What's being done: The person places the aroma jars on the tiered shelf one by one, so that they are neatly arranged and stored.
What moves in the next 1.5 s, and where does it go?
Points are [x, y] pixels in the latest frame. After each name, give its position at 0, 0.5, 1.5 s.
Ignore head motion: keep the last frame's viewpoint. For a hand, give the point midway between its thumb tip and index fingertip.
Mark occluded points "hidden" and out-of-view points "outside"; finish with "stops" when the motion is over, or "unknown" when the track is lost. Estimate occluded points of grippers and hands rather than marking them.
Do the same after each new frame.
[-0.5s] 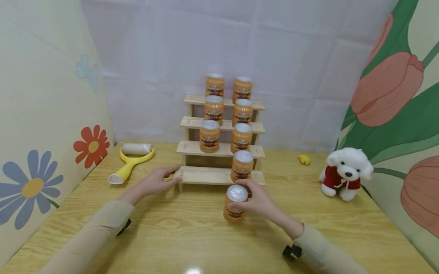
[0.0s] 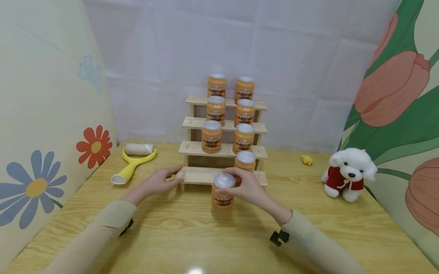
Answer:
orange aroma jar with silver lid: [223, 191] [213, 174] [207, 166]
right hand: [206, 180] [196, 161] [194, 156]

